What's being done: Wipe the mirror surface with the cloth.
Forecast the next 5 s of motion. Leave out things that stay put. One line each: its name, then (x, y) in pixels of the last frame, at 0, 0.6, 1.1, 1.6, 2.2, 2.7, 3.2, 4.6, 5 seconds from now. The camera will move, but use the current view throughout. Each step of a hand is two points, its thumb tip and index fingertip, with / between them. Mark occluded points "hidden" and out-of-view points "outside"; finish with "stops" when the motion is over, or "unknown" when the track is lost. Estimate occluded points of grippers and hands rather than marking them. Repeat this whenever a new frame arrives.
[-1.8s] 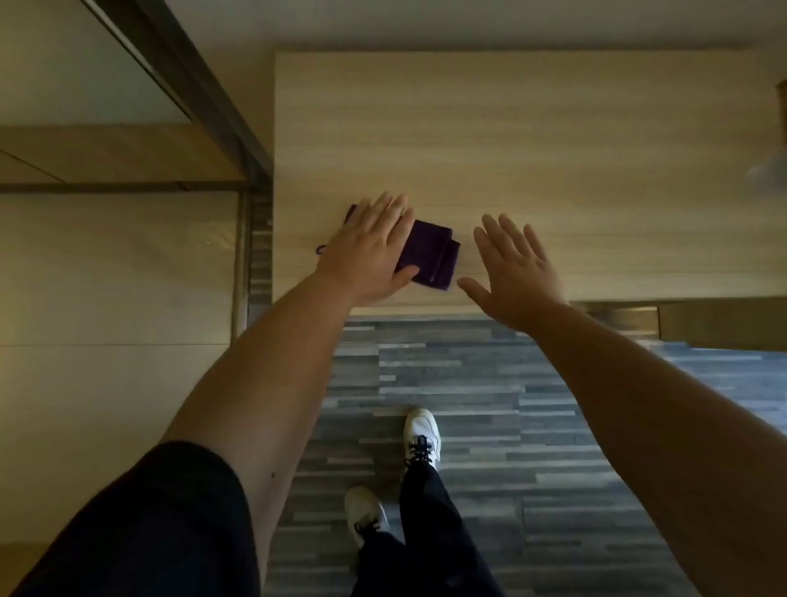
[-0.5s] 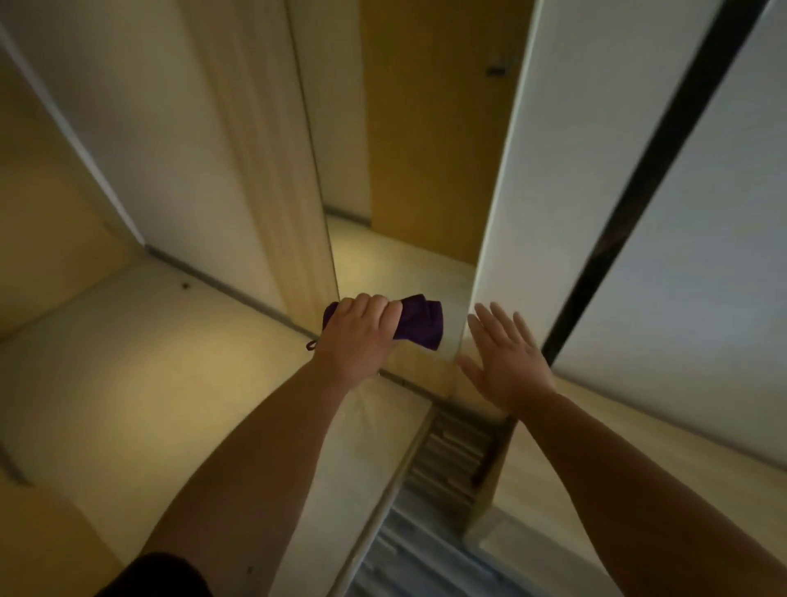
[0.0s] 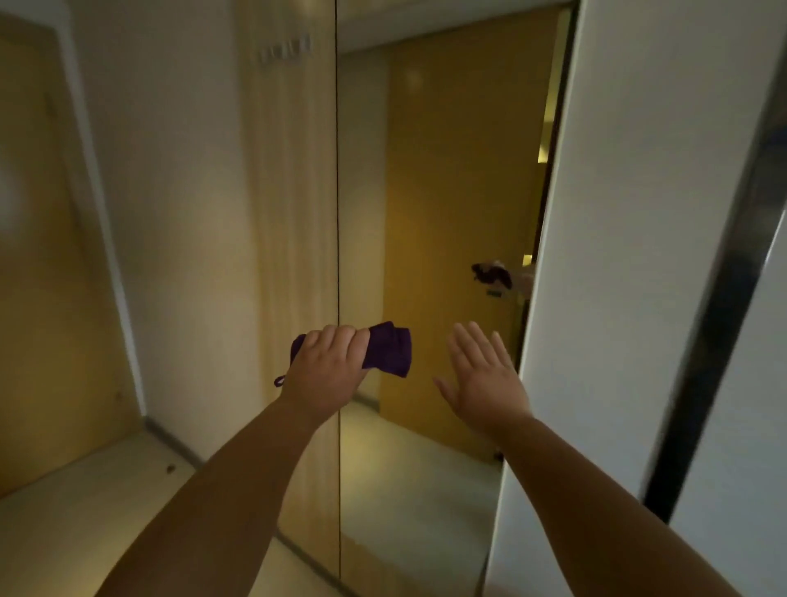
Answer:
purple cloth: (353, 350) (352, 185) (351, 130) (363, 84) (361, 97) (368, 209) (403, 0) outside (440, 131)
left hand: (364, 364)/(356, 336) (363, 193)/(353, 171) (362, 131)/(354, 112) (374, 86)/(366, 64) (370, 107)/(370, 74) (373, 219)/(376, 194) (416, 14)/outside (461, 3)/outside (454, 150)/(457, 114)
right hand: (435, 368)/(447, 330) (406, 193)/(421, 163) (398, 130)/(416, 96) (408, 126)/(430, 92) (413, 129)/(432, 95) (440, 122)/(452, 90) (453, 121)/(473, 90) (497, 131)/(517, 99) (498, 132)/(513, 106)

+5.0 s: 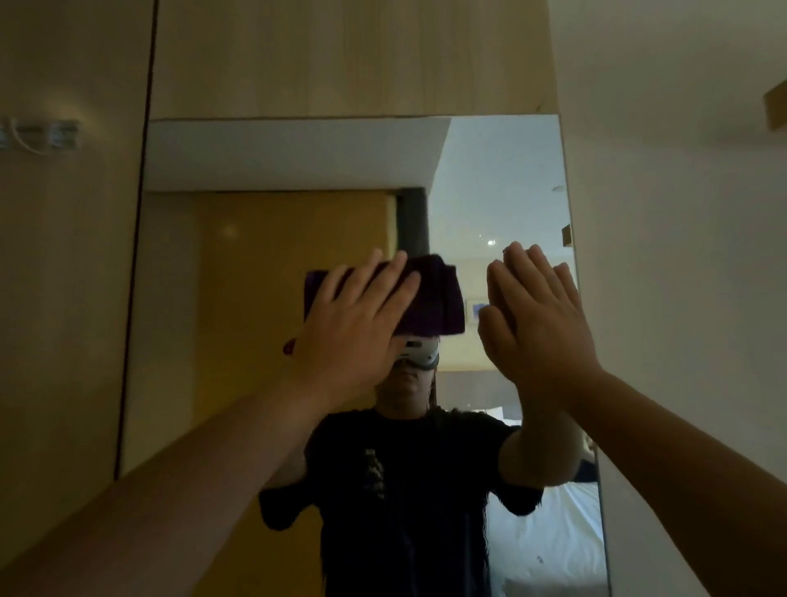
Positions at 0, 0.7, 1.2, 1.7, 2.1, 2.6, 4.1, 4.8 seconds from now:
purple cloth: (385, 298) (419, 182) (445, 282) (464, 391) (503, 137) (539, 419) (138, 424) outside
left hand: (407, 328)/(408, 273) (425, 200)/(431, 153) (467, 309)/(475, 252) (467, 391)/(488, 361) (525, 140)/(521, 98) (552, 448)/(563, 395) (162, 427)/(162, 379) outside
right hand: (491, 304)/(495, 268) (529, 298)/(540, 254) (545, 298)/(544, 257) (600, 294)/(614, 252) (599, 296)/(615, 255) (609, 303)/(616, 264) (301, 506)/(319, 442) (331, 527)/(339, 469)

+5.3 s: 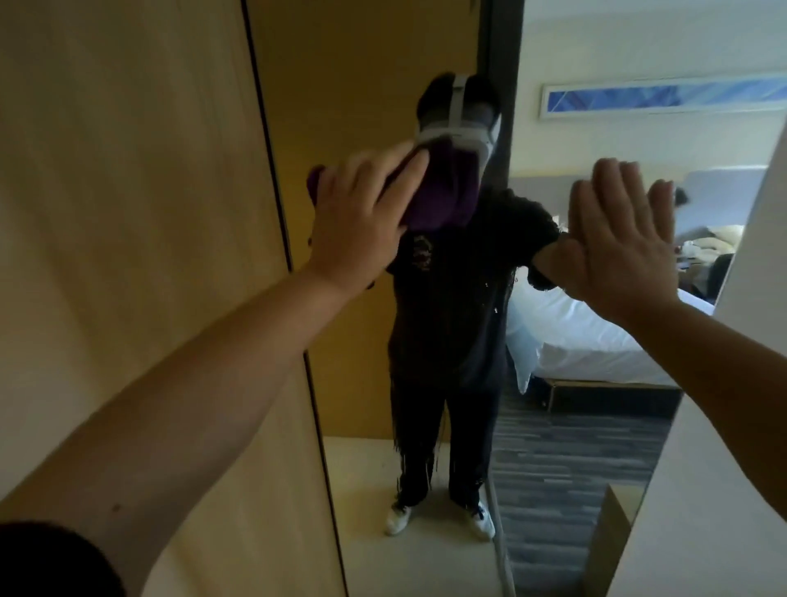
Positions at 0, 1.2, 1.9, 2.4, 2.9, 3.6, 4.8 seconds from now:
purple cloth: (392, 188) (485, 104) (477, 398) (590, 100) (570, 393) (680, 119) (410, 376)
left hand: (402, 203)/(413, 150) (487, 121)/(502, 66) (484, 395)/(506, 379) (582, 128)/(617, 61) (573, 398)/(605, 373) (689, 138)/(719, 87) (411, 367)/(430, 349)
right hand: (568, 232)/(591, 180) (619, 237)/(637, 185) (625, 233)/(643, 181) (774, 219)/outside (749, 227)/outside (747, 232)/(779, 180) (558, 331)/(560, 279)

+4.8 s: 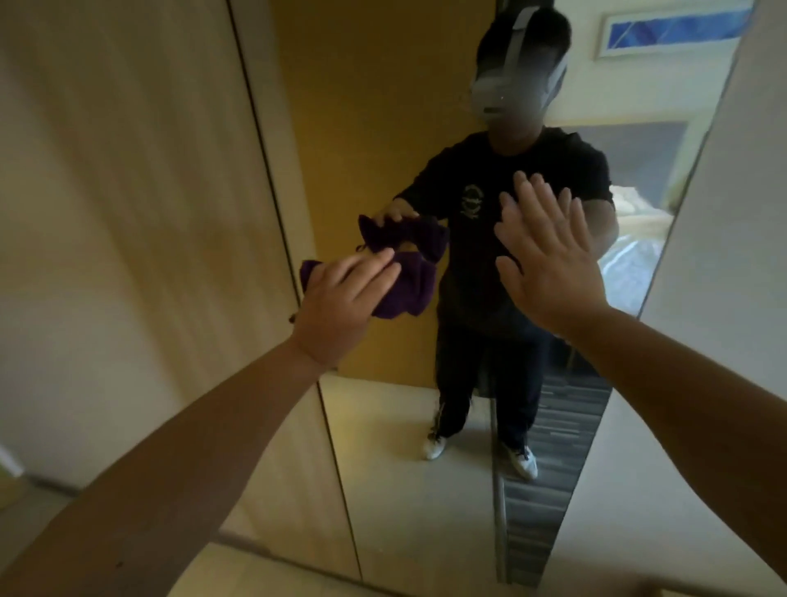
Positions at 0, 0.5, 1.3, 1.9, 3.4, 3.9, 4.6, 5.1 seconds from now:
purple cloth: (368, 286) (337, 235) (367, 358) (428, 373) (498, 393) (583, 327) (501, 434) (342, 379)
left hand: (366, 277)/(389, 264) (333, 235)/(353, 216) (373, 354)/(384, 344) (435, 377)/(456, 364) (511, 390)/(522, 380) (595, 342)/(617, 319) (512, 435)/(525, 423) (341, 375)/(361, 365)
right hand: (503, 251)/(513, 202) (455, 289)/(460, 250) (484, 295)/(487, 258) (541, 297)/(559, 261) (604, 326)/(612, 292) (675, 320)/(697, 286) (653, 335)/(682, 298) (434, 382)/(442, 344)

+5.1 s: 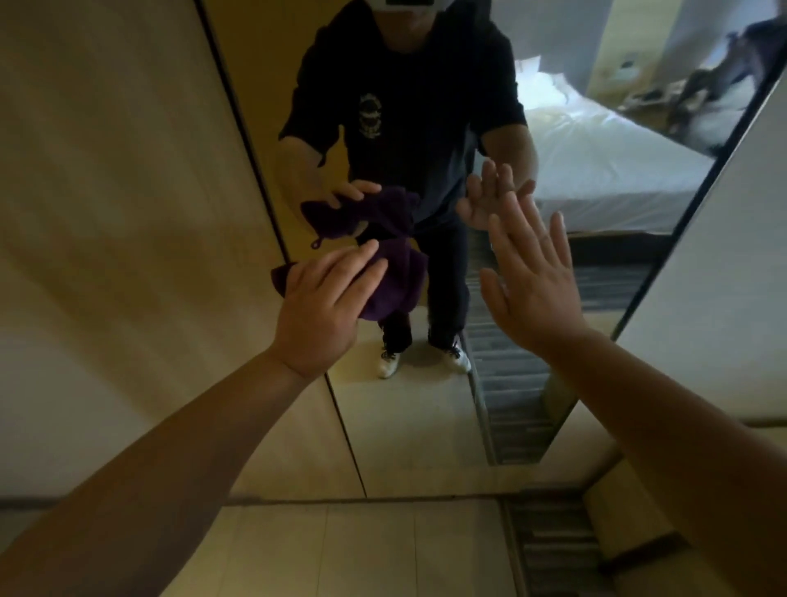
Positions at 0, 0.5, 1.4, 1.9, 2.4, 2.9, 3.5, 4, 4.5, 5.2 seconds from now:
purple cloth: (353, 281) (343, 300) (355, 317) (366, 335) (375, 413) (418, 303) (427, 414) (482, 340) (476, 419) (522, 365)
left hand: (352, 274)/(375, 259) (344, 297)/(359, 278) (371, 327)/(365, 291) (381, 340)/(382, 321) (382, 410)/(391, 399) (428, 312)/(435, 292) (431, 408)/(442, 401) (486, 346)/(504, 326) (485, 418)/(494, 406) (525, 373)/(546, 357)
right hand: (486, 263)/(493, 206) (455, 313)/(458, 269) (442, 317)/(452, 283) (449, 325)/(461, 293) (473, 334)/(487, 304) (495, 335)/(508, 306) (514, 341)/(528, 311) (549, 338)/(565, 309) (561, 343)/(571, 312) (597, 334)/(617, 299)

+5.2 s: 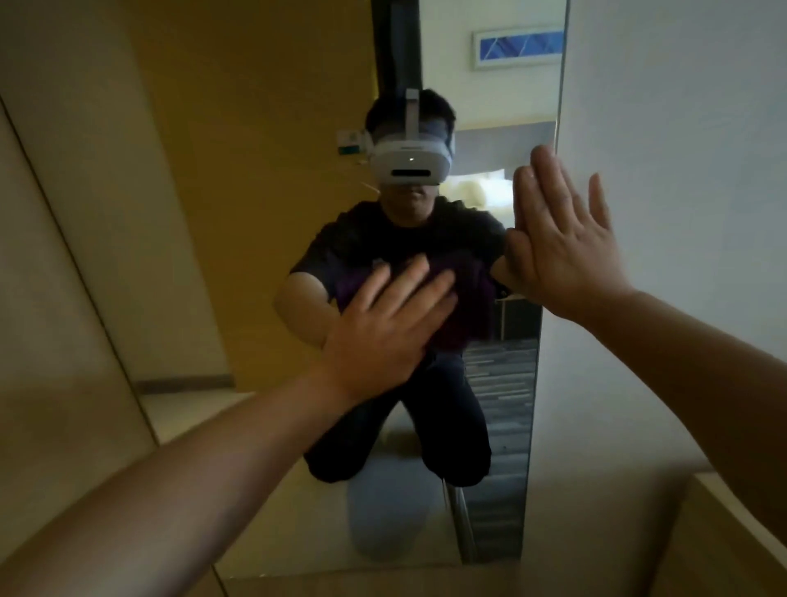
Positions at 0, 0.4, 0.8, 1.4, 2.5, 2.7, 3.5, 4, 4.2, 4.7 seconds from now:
purple cloth: (416, 304) (428, 413) (434, 338) (495, 354) (215, 454) (173, 433) (257, 570) (243, 400) (267, 389) (324, 580)
left hand: (425, 322)/(448, 286) (436, 425)/(460, 397) (447, 334)/(464, 321) (498, 371)/(525, 340) (215, 451)/(245, 422) (169, 442)/(197, 413) (257, 578)/(283, 560) (246, 400)/(257, 384) (293, 405)/(292, 376) outside/(347, 586)
right hand: (514, 227)/(530, 167) (516, 225)/(529, 165) (573, 218)/(611, 161) (571, 217)/(607, 159) (342, 405)/(344, 352) (322, 419)/(323, 365) (328, 406)/(318, 367) (368, 417)/(361, 368) (392, 404)/(383, 364) (394, 401)/(389, 362)

